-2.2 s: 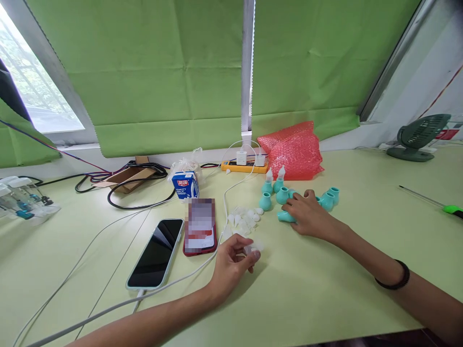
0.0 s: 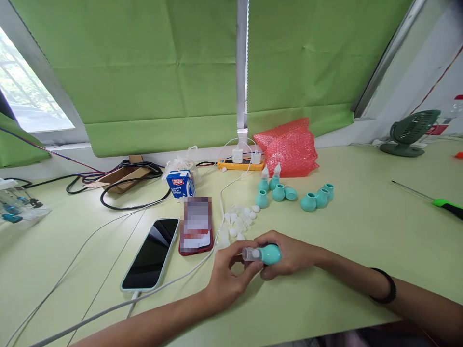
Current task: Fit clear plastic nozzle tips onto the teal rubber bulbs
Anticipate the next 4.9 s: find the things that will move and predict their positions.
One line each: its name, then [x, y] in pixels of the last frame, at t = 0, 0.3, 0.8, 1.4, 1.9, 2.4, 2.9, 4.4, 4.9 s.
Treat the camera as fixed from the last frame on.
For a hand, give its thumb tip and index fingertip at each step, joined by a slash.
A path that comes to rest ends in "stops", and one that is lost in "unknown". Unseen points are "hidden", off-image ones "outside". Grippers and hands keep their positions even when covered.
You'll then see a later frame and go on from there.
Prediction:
teal rubber bulb: [271, 254] [248, 265] [241, 268] [241, 257] [241, 258] [244, 260] [242, 260] [246, 195] [246, 195]
clear plastic connector tube: [252, 254] [247, 249] [249, 253] [250, 247] [251, 247] [253, 249] [251, 249] [247, 185] [247, 185]
translucent nozzle tip: hidden hidden hidden [259, 230] [257, 237] [258, 240] [256, 240] [247, 178] [247, 178]
left hand: [261, 262]/[260, 251] [251, 254]/[250, 250] [256, 262]/[254, 257] [256, 250]/[254, 259] [257, 252]/[253, 264] [258, 255]/[257, 263] [258, 254]/[261, 254] [254, 259]/[260, 261] [254, 260]/[259, 260]
right hand: [264, 277]/[253, 264] [258, 245]/[248, 230] [256, 225]/[250, 217] [261, 232]/[259, 227] [260, 240]/[258, 234] [263, 246]/[258, 238] [259, 246]/[259, 242] [253, 232]/[247, 225] [259, 233]/[251, 222]

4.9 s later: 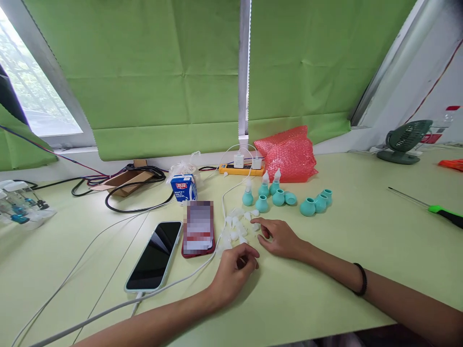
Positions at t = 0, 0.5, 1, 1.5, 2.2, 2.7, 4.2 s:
left hand: [255, 261]/[260, 262] [253, 258]/[257, 256] [257, 271]/[266, 275] [258, 276]/[270, 279] [257, 276]/[269, 280] [258, 276]/[269, 280] [249, 245]/[250, 247]
right hand: [260, 237]/[252, 226] [263, 233]/[260, 231] [257, 243]/[252, 237] [252, 254]/[240, 240] [260, 243]/[250, 234] [251, 243]/[248, 243] [254, 241]/[245, 229]

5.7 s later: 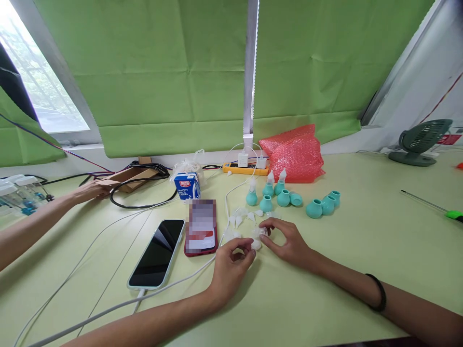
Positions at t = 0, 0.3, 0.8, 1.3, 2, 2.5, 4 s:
clear plastic connector tube: [260, 232] [265, 263] [260, 247] [259, 245] [255, 249] [255, 249] [255, 254]
left hand: [255, 251]/[256, 244] [253, 249]/[254, 246] [253, 247]/[254, 242] [254, 249]/[259, 238] [251, 251]/[262, 235] [252, 255]/[263, 241] [263, 251]/[256, 255]
right hand: [262, 237]/[260, 231] [264, 258]/[261, 255] [259, 251]/[255, 244] [258, 248]/[255, 243] [259, 244]/[256, 245] [258, 243]/[256, 246] [260, 258]/[252, 249]

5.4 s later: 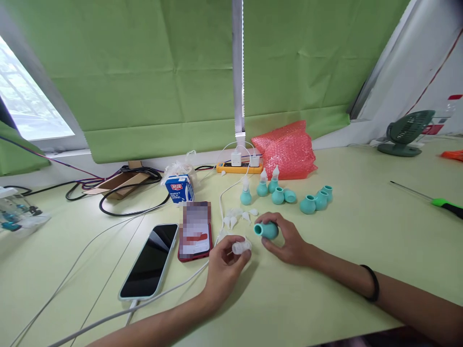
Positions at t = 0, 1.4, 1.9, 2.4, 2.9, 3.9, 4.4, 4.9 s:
teal rubber bulb: [268, 230] [261, 265] [261, 262] [261, 267] [244, 271] [241, 270] [238, 264] [241, 268]
clear plastic connector tube: [239, 248] [245, 264] [245, 268] [251, 259] [257, 261] [243, 248] [245, 246] [247, 250]
left hand: [251, 251]/[247, 244] [236, 247]/[239, 271] [244, 257]/[246, 273] [255, 268]/[256, 258] [253, 270]/[256, 260] [249, 249]/[247, 267] [255, 251]/[250, 254] [257, 255]/[253, 261]
right hand: [264, 237]/[264, 225] [260, 264]/[250, 261] [252, 278]/[251, 267] [251, 288]/[245, 260] [239, 220]/[230, 208] [250, 240]/[245, 234] [252, 239]/[246, 233] [253, 242]/[249, 241]

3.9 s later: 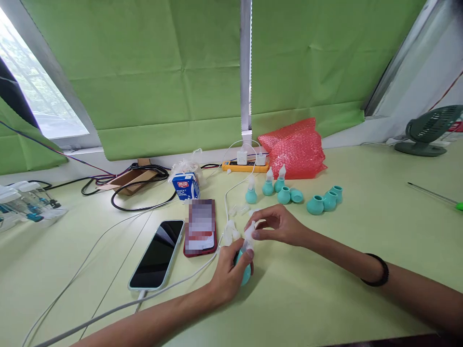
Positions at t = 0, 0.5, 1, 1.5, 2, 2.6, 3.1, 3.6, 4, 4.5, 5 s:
teal rubber bulb: [245, 267] [242, 261] [244, 265] [245, 265] [243, 255] [245, 249] [265, 213] [272, 200] stops
clear plastic connector tube: [247, 246] [249, 244] [252, 248] [253, 248] [250, 244] [251, 233] [269, 197] [276, 189] stops
translucent nozzle tip: [250, 232] [252, 235] [255, 239] [256, 240] [252, 237] [255, 223] [272, 190] [278, 183] stops
left hand: [253, 248]/[251, 264] [260, 249]/[254, 252] [261, 253]/[257, 260] [262, 255]/[254, 261] [259, 250]/[253, 258] [254, 249]/[252, 239] [251, 252]/[258, 249] [251, 254]/[259, 255] [253, 254]/[261, 259] [256, 260]/[264, 268] [260, 273]/[270, 279]
right hand: [255, 238]/[250, 232] [257, 237]/[250, 232] [257, 240]/[253, 239] [256, 242]/[258, 241] [253, 237]/[250, 237] [254, 218]/[253, 220] [271, 181]/[280, 190] [277, 172]/[288, 184] [275, 178]/[282, 185] [264, 195]/[264, 193] [243, 247]/[231, 228]

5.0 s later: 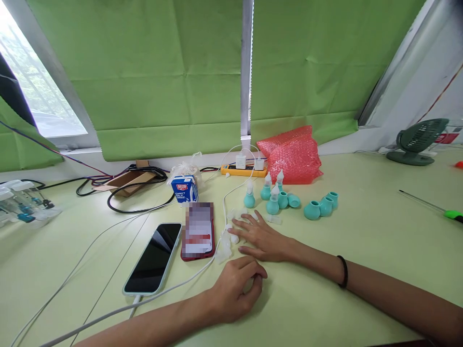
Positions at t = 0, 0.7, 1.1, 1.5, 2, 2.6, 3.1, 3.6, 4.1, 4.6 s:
small translucent valve insert: hidden [242, 228] [246, 232] [245, 234] [246, 244] [253, 256] [254, 253] [255, 249] [255, 244] [255, 246]
clear plastic connector tube: hidden [242, 212] [242, 212] [242, 212] [242, 212] [242, 212] [242, 212] [263, 255] [263, 248] [263, 246]
left hand: [257, 278]/[268, 284] [254, 265]/[258, 261] [249, 251]/[248, 247] [249, 248]/[248, 242] [249, 243]/[247, 244] [254, 260]/[253, 262] [258, 260]/[254, 259] [255, 254]/[255, 251] [251, 252]/[256, 239] [251, 258]/[256, 237]
right hand: [241, 251]/[229, 232] [248, 237]/[250, 238] [250, 229]/[248, 232] [249, 225]/[248, 228] [243, 240]/[248, 247] [240, 221]/[230, 212] [246, 223]/[239, 214] [265, 258]/[256, 248] [266, 250]/[257, 243] [265, 247]/[257, 241]

